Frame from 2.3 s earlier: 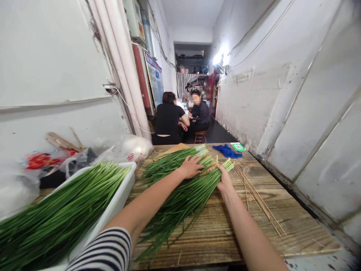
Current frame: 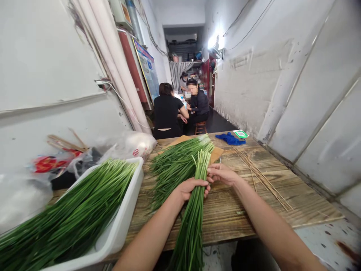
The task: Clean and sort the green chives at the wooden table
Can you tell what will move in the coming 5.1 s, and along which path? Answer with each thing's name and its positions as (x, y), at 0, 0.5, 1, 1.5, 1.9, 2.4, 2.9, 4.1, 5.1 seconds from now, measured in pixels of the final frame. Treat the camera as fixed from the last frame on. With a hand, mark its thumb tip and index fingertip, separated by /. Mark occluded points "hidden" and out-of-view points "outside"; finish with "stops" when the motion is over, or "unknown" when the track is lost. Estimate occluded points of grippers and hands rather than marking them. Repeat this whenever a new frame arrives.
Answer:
left hand: (209, 183)/(211, 181) (205, 176)/(206, 177) (205, 177)/(206, 177) (204, 177)/(204, 179) (205, 179)/(207, 179) stops
right hand: (208, 171)/(208, 174) (208, 166)/(210, 170) (207, 166)/(209, 168) (215, 159)/(214, 160) (209, 164)/(213, 168) (212, 159)/(214, 167) (213, 161)/(213, 155) (216, 160)/(223, 164) (219, 165)/(216, 163)

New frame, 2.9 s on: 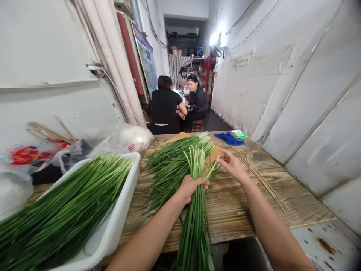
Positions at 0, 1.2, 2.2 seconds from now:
right hand: (216, 161)/(215, 154) (219, 160)/(225, 165) (221, 165)/(218, 163)

